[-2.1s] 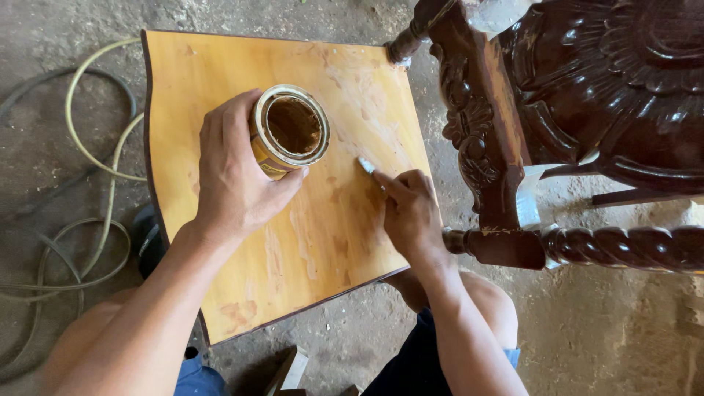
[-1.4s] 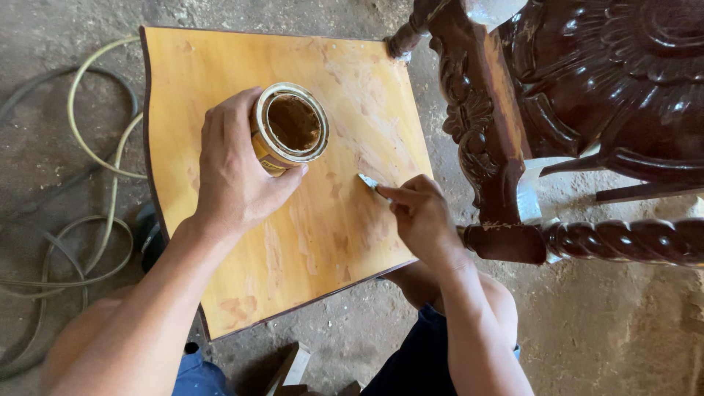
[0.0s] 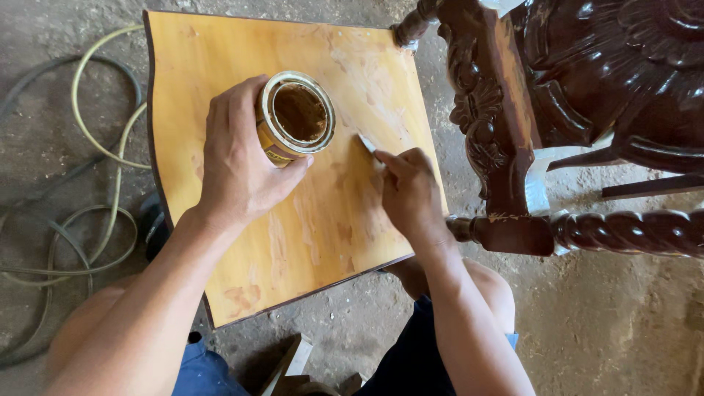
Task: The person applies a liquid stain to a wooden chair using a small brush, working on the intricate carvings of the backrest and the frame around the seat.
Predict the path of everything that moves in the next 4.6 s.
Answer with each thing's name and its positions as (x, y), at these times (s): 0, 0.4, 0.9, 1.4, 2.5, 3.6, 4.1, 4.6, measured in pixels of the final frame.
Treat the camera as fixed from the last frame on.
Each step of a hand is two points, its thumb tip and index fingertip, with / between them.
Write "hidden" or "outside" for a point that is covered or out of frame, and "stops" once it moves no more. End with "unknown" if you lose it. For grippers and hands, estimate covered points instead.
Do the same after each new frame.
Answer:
small open yellow tin can: (294, 119) (295, 119) (309, 145) (332, 168) (257, 101) (260, 97) stops
narrow metal putty knife: (373, 150) (354, 132) (362, 172) hidden (356, 120) (346, 140) (346, 108) (349, 97)
left hand: (305, 150)/(267, 81) (304, 153)/(265, 81) (306, 181)/(309, 112) (314, 190)/(340, 135) (277, 140)/(223, 66) (282, 136)/(224, 60) stops
right hand: (389, 170)/(381, 153) (370, 151)/(360, 134) (397, 190)/(383, 166) (356, 197)/(354, 190) (382, 142)/(368, 126) (367, 147)/(354, 138) (357, 120)/(343, 112) (369, 112)/(361, 99)

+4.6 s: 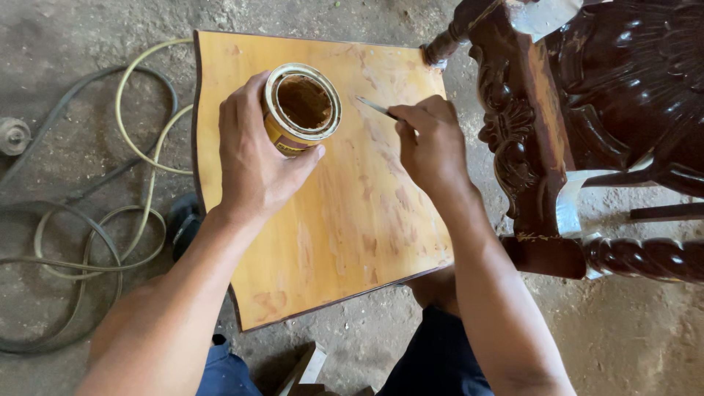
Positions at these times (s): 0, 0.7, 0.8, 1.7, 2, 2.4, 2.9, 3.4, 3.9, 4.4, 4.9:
small open yellow tin can: (299, 108) (314, 125) (318, 130) (184, 71) (201, 78) (213, 79) (213, 83) (209, 78) (206, 77) (185, 73) (181, 73)
narrow metal putty knife: (382, 110) (377, 123) (370, 136) (365, 135) (296, 193) (291, 180) (286, 221) (291, 199) (256, 194) (280, 186) (266, 136)
left hand: (315, 144)/(270, 74) (314, 150)/(292, 84) (317, 156)/(304, 89) (220, 105)/(131, 47) (232, 105)/(125, 49) (246, 115)/(149, 50) (247, 119)/(152, 54) (244, 116)/(146, 54) (239, 112)/(142, 51) (228, 107)/(121, 56) (228, 110)/(121, 51)
right hand: (400, 125)/(393, 112) (423, 142)/(402, 122) (410, 147)/(392, 127) (398, 146)/(392, 136) (334, 199)/(313, 188) (321, 187)/(295, 177) (319, 213)/(293, 208) (320, 204)/(297, 197) (291, 197)/(261, 191) (301, 196)/(282, 189) (296, 146)/(277, 135)

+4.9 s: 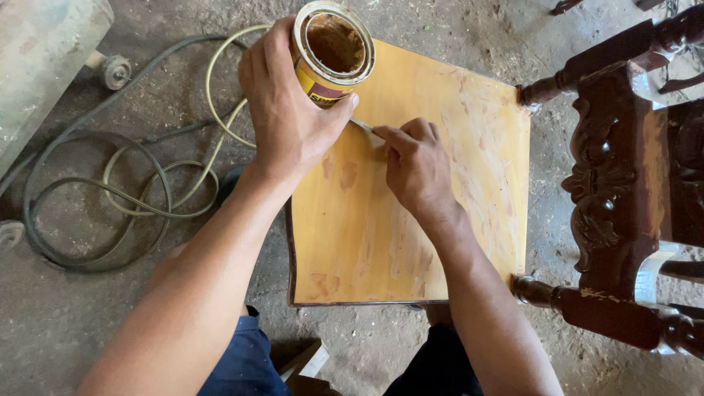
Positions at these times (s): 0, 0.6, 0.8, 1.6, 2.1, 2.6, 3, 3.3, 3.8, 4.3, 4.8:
small open yellow tin can: (330, 53) (340, 61) (352, 70) (371, 76) (370, 77) (372, 69) (386, 138) (429, 302) (419, 350) (415, 317) (449, 341)
narrow metal putty knife: (368, 129) (460, 143) (452, 148) (422, 154) (419, 155) (400, 205) (443, 333) (464, 331) (437, 361) (443, 334) (471, 322)
left hand: (350, 96)/(296, 20) (349, 102)/(301, 31) (364, 108)/(321, 39) (373, 117)/(341, 44) (372, 117)/(338, 44) (370, 112)/(348, 38) (394, 178)/(374, 105) (412, 314)/(435, 277) (393, 355)/(439, 330) (391, 324)/(425, 306) (438, 359)/(459, 317)
right hand: (392, 146)/(380, 131) (473, 157)/(470, 143) (469, 162)/(466, 150) (443, 168)/(438, 156) (440, 166)/(434, 155) (430, 217)/(414, 202) (462, 354)/(458, 333) (473, 356)/(477, 340) (451, 382)/(450, 368) (460, 365)/(454, 344) (474, 347)/(471, 317)

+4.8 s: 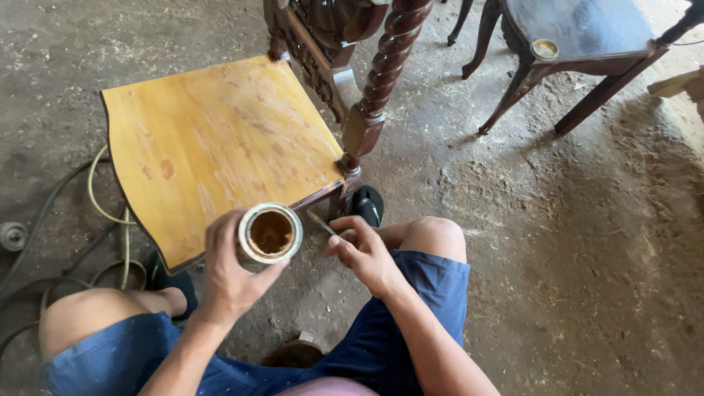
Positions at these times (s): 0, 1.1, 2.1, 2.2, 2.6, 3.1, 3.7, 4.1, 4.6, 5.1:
small open yellow tin can: (268, 235) (397, 198) (401, 216) (396, 216) (373, 211) (319, 220) (283, 266) (285, 271) (272, 267) (271, 268)
narrow metal putty knife: (326, 227) (433, 193) (440, 210) (436, 206) (410, 194) (348, 198) (302, 233) (302, 236) (304, 230) (315, 233)
carved dark wooden chair with yellow seat: (305, 116) (302, 121) (246, 123) (231, 123) (172, 129) (196, 152) stops
left hand: (285, 256)/(248, 212) (410, 46)/(376, 36) (180, 150)/(172, 132) (134, 142)/(121, 123) (6, 107)/outside (240, 264)/(194, 238) (308, 287)/(269, 245) (308, 288)/(262, 246) (297, 282)/(248, 248) (292, 283)/(245, 251)
right hand: (333, 240)/(331, 225) (422, 203)/(406, 207) (426, 222)/(415, 215) (422, 221)/(412, 215) (393, 213)/(386, 210) (335, 219)/(335, 207) (293, 256)/(306, 232) (293, 259)/(311, 229) (300, 249)/(309, 230) (331, 243)/(320, 232)

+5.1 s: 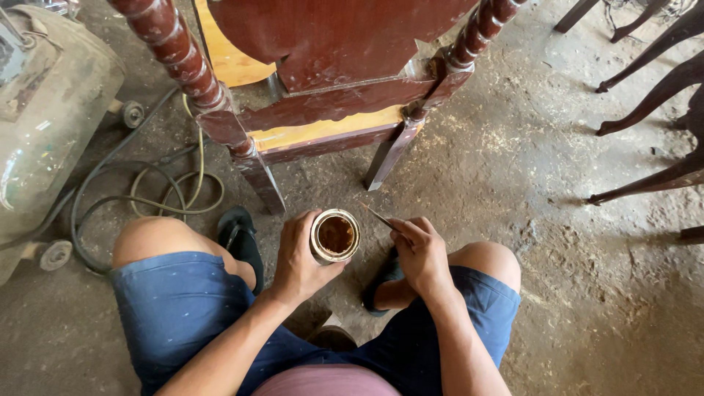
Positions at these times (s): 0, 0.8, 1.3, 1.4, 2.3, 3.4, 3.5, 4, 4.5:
small open yellow tin can: (333, 236) (338, 246) (346, 249) (346, 250) (354, 174) (361, 184) stops
narrow metal putty knife: (385, 221) (357, 245) (384, 210) (391, 201) (433, 145) (430, 133) (429, 135) (420, 134) (421, 136)
left hand: (344, 259)/(317, 210) (340, 263)/(328, 218) (344, 273)/(344, 223) (343, 274)/(344, 224) (362, 205)/(339, 151) (365, 205)/(351, 160) stops
right hand: (396, 237)/(390, 222) (370, 256)/(364, 242) (361, 267)/(356, 252) (360, 270)/(354, 258) (452, 155)/(444, 146) (448, 147)/(436, 131) (448, 149)/(439, 132) (435, 148)/(427, 132) (438, 149)/(428, 132)

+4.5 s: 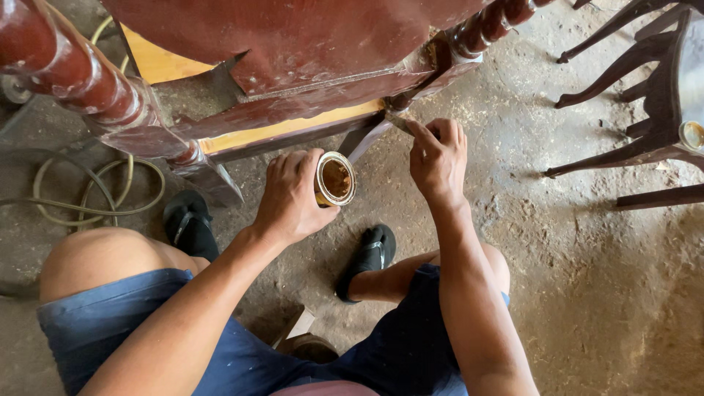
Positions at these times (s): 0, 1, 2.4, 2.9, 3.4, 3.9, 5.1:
small open yellow tin can: (333, 180) (332, 181) (335, 183) (335, 182) (335, 183) (333, 183) (301, 174)
narrow metal putty knife: (401, 125) (390, 130) (373, 119) (374, 118) (373, 118) (380, 158) (340, 148)
left hand: (337, 205)/(320, 152) (337, 204)/(321, 153) (334, 208)/(326, 156) (335, 209)/(325, 155) (334, 208)/(327, 157) (332, 210)/(320, 154) (308, 197)/(283, 147)
right hand: (420, 142)/(410, 122) (403, 150)/(395, 132) (380, 143)/(374, 122) (384, 139)/(377, 120) (380, 134)/(370, 117) (392, 178)/(380, 156) (369, 166)/(357, 150)

